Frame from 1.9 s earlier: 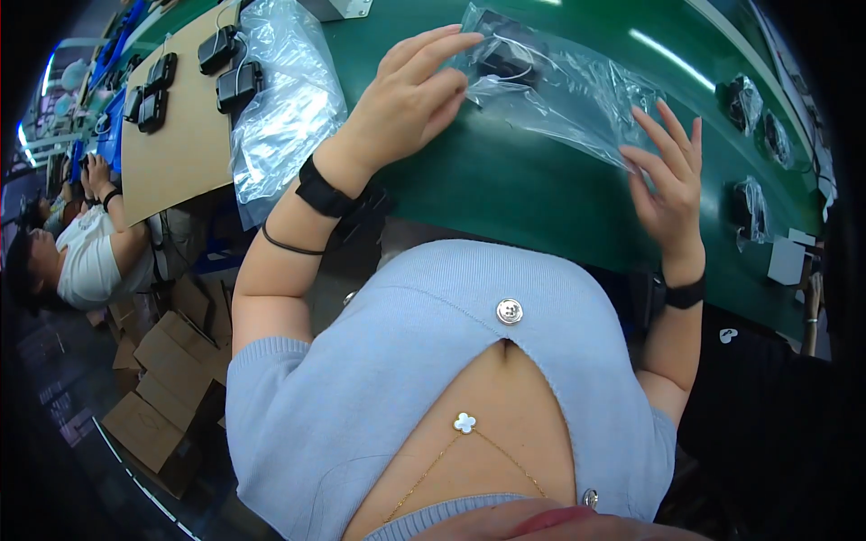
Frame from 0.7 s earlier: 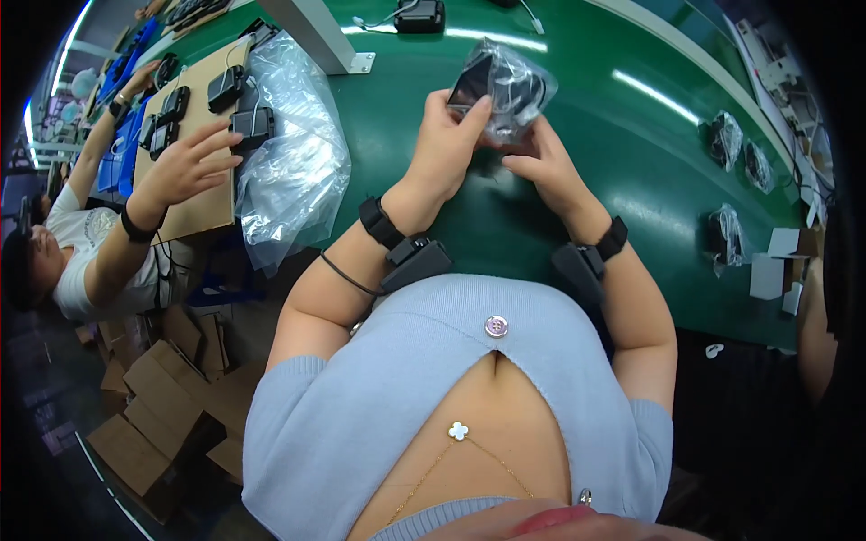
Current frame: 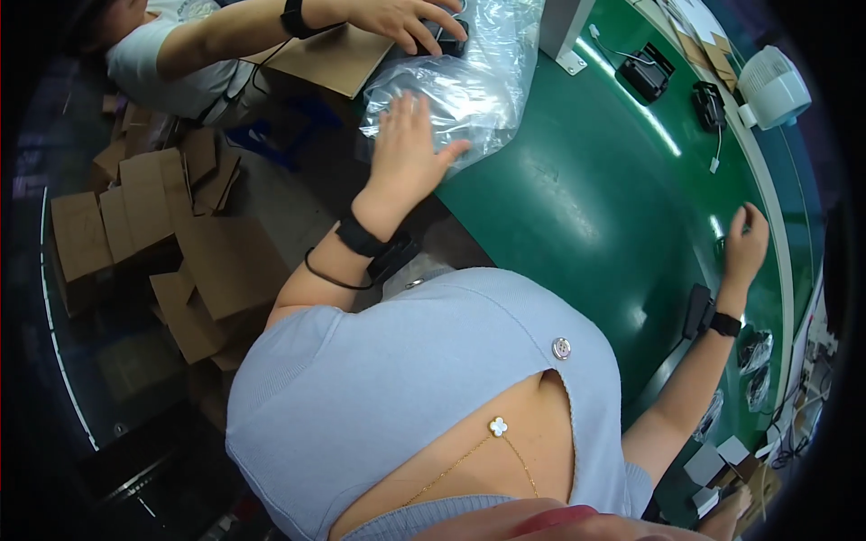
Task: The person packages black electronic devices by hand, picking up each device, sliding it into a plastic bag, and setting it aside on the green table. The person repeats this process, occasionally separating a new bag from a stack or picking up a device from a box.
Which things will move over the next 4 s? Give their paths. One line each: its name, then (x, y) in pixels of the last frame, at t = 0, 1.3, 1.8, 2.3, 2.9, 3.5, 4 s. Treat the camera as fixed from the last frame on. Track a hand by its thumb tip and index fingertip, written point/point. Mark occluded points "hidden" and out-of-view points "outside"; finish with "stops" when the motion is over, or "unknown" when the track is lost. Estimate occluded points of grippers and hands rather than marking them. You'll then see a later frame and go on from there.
black electronic device with cable: (727, 246) (751, 291) stops
clear plastic bag: (724, 249) (751, 289) stops
black electronic device with cable: (708, 105) (705, 111) (716, 115) (673, 258) (681, 323) (657, 327) (651, 314)
clear plastic bag: hidden (462, 110) (463, 118) (518, 227) (636, 249) (670, 253) (680, 338)
stack of clear plastic bags: (460, 88) (461, 80) (459, 87) (528, 128) stops
left hand: (453, 132)/(432, 102) (472, 134)/(467, 134) (481, 139)/(470, 151) (552, 219)/(555, 208) (622, 228)/(623, 216) (677, 269)/(677, 269) (669, 310)/(680, 312)
right hand: (742, 211)/(753, 208) (698, 111)/(709, 88) (707, 117)/(720, 104) (737, 286)/(662, 161) (703, 348)/(695, 275) (645, 378)/(655, 282) (685, 319)/(664, 275)

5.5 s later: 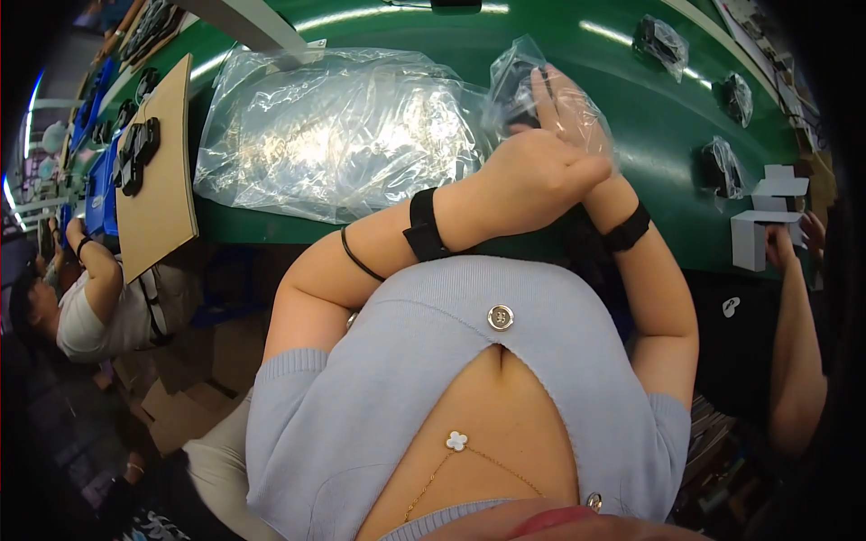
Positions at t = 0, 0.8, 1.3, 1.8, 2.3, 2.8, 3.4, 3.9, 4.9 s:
black electronic device with cable: (521, 92) (565, 81) (573, 109) (570, 131) (555, 127) (587, 28) (636, 43) stops
clear plastic bag: (544, 105) (616, 115) (631, 147) (630, 154) (602, 124) (595, 22) (638, 45) stops
black electronic device with cable: (456, 3) (456, 3) (456, 3) (456, 3) (456, 3) (456, 3) (456, 3) outside (591, 53)
clear plastic bag: hidden hidden hidden hidden hidden hidden hidden (408, 134) (438, 127)
left hand: (582, 194)/(595, 183) (507, 105)/(514, 104) (512, 136)/(522, 129) (541, 138)/(544, 124) (526, 120)/(518, 87) (503, 116)/(501, 79) (467, 186)/(459, 138) (449, 160)/(436, 155) (471, 142)/(457, 139)
right hand: (522, 114)/(541, 63) (573, 117)/(592, 73) (677, 214)/(689, 196) (668, 181)/(669, 172) (593, 97)/(599, 90) (588, 26)/(576, 28) (446, 1)/outside outside (614, 36)/(583, 24)

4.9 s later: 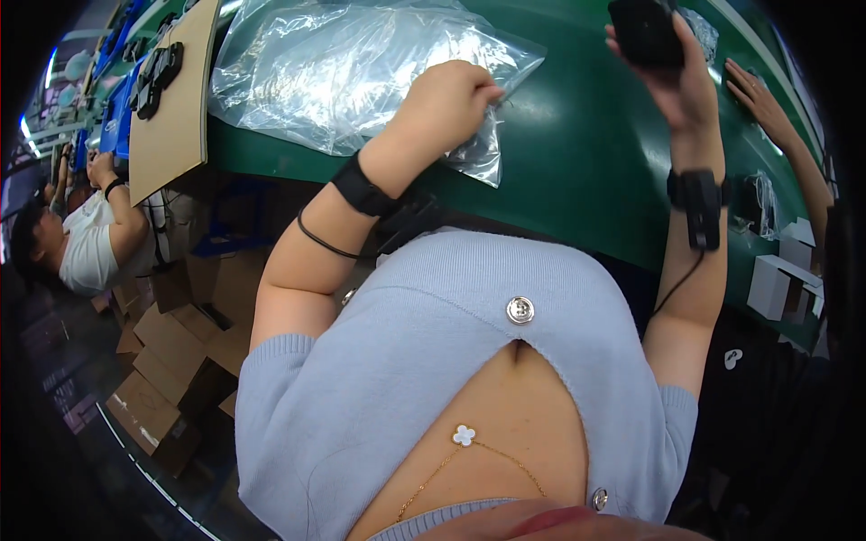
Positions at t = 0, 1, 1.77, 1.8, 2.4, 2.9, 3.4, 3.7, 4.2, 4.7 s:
black electronic device with cable: (647, 30) (486, 127) (579, 65) (571, 59) (584, 77) (600, 64) (600, 64) (594, 82) (581, 108) (578, 15)
clear plastic bag: (467, 74) (442, 72) (594, 59) (594, 58) (608, 108) (619, 93) (629, 118) (633, 115) (604, 113) (577, 20)
left hand: (501, 95)/(486, 91) (487, 63)/(481, 57) (612, 148)/(638, 138) (626, 147)/(652, 137) (554, 46)/(540, 24) (523, 75)/(506, 77) (550, 77)/(542, 58) (555, 106)/(562, 87) (551, 88)/(551, 63) (539, 65)/(523, 39)
right hand: (674, 19)/(642, 0) (491, 147)/(465, 103) (567, 118)/(560, 83) (571, 119)/(564, 84) (569, 96)/(601, 52) (694, 131)/(692, 97) (678, 210)/(702, 184) (670, 191)/(678, 175) (663, 110)/(672, 109) (592, 30)/(579, 27)

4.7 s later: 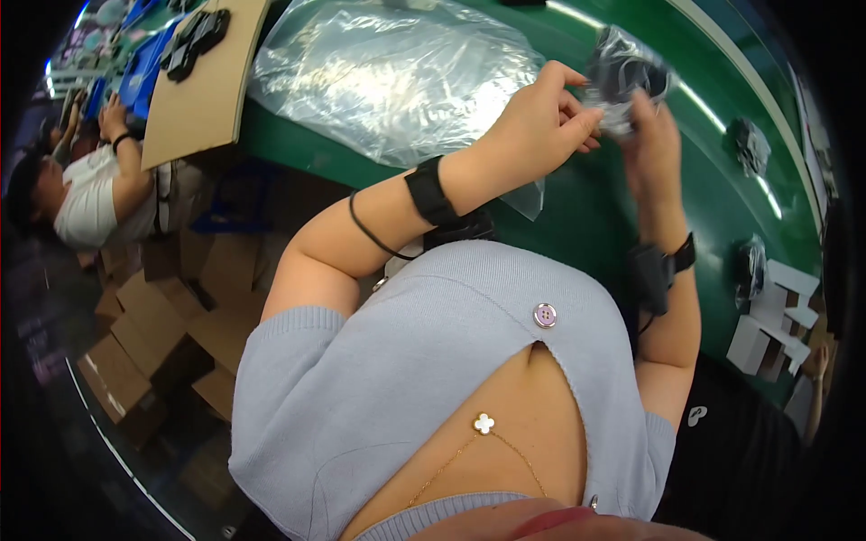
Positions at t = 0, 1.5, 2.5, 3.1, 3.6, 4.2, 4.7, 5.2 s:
black electronic device with cable: (628, 78) (710, 89) stops
clear plastic bag: (626, 84) (712, 91) stops
black electronic device with cable: hidden hidden (680, 101) hidden hidden hidden (666, 93) (663, 90)
clear plastic bag: hidden hidden hidden hidden hidden hidden (443, 144) (452, 165)
stack of clear plastic bags: (395, 81) (399, 90) (429, 86) (399, 84) (396, 76) (479, 83) (403, 74) (386, 69)
left hand: (589, 122)/(578, 93) (477, 107)/(470, 103) (396, 88)/(371, 60) (381, 99)/(373, 96) (444, 101)/(435, 102) outside (327, 13)/(315, 12) (443, 210)/(448, 190)
right hand: (638, 96)/(625, 89) outside (697, 93)/(674, 75) unknown

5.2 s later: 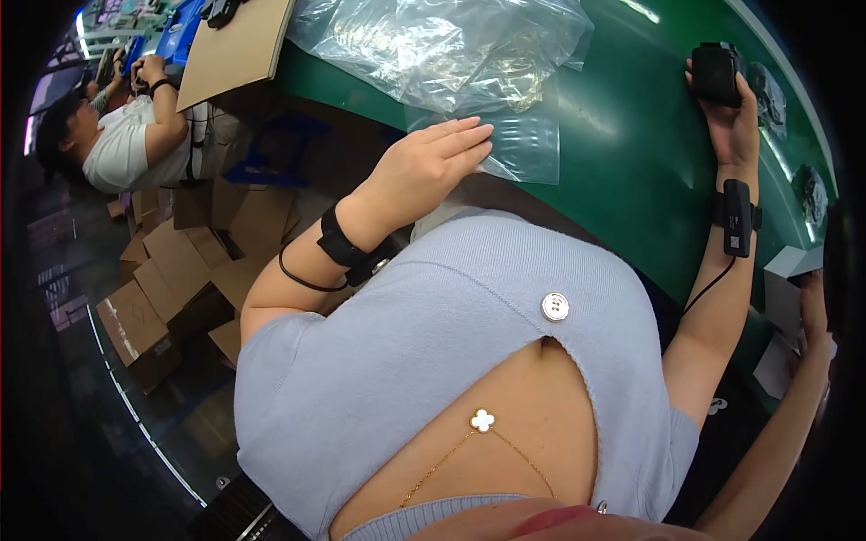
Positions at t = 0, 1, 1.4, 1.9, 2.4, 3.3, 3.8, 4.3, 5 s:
black electronic device with cable: (714, 73) (760, 151) (748, 193) (738, 227) (721, 183) (673, 148) (682, 117) (679, 106) (666, 101)
clear plastic bag: (494, 128) (629, 121) (632, 105) (645, 107) (656, 92) (656, 55) (675, 95) (692, 162) (695, 152)
left hand: (480, 167)/(486, 146) (637, 23)/(638, 34) (561, 115)/(575, 108) (586, 140)/(589, 124) (617, 136)/(616, 126) (676, 127)/(677, 122) (686, 210)/(696, 204) (663, 94)/(663, 59) (600, 102)/(605, 90)
right hand: (738, 73)/(713, 54) (790, 183)/(771, 126) (773, 221)/(757, 161) (759, 260)/(752, 191) (751, 216)/(733, 148) (667, 157)/(680, 125) (678, 151)/(688, 119) (660, 121)/(692, 83) (728, 247)/(741, 214)

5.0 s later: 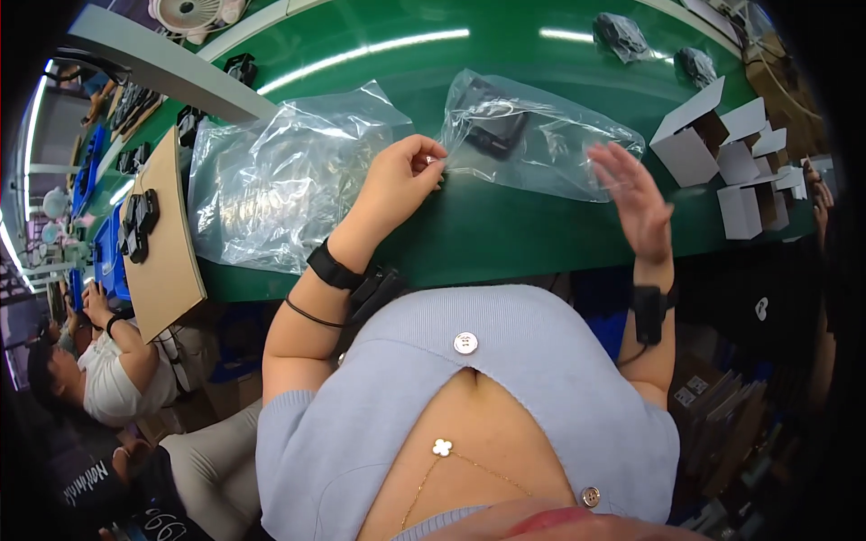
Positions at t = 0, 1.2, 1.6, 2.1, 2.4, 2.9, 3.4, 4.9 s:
black electronic device with cable: (490, 119) (491, 181) (497, 168) (478, 41) (465, 39) stops
clear plastic bag: (539, 138) (521, 183) (486, 174) (471, 40) stops
stack of clear plastic bags: (287, 183) (287, 183) (287, 183) (287, 183) (305, 190) (285, 209) (266, 204) (267, 197)
left hand: (442, 166)/(441, 152) (480, 185)/(472, 166) (486, 175)/(473, 139) (434, 185)/(395, 129) (415, 234)/(385, 182) (390, 204)/(355, 186) (331, 226)/(330, 228) (349, 230)/(343, 221)
right hand: (613, 189)/(605, 152) (596, 160)/(595, 166) (530, 134)/(531, 121) (498, 22)/(492, 33) (406, 92)/(421, 85) (368, 160)/(389, 158) (332, 197)/(333, 190) (292, 46)/(302, 25)

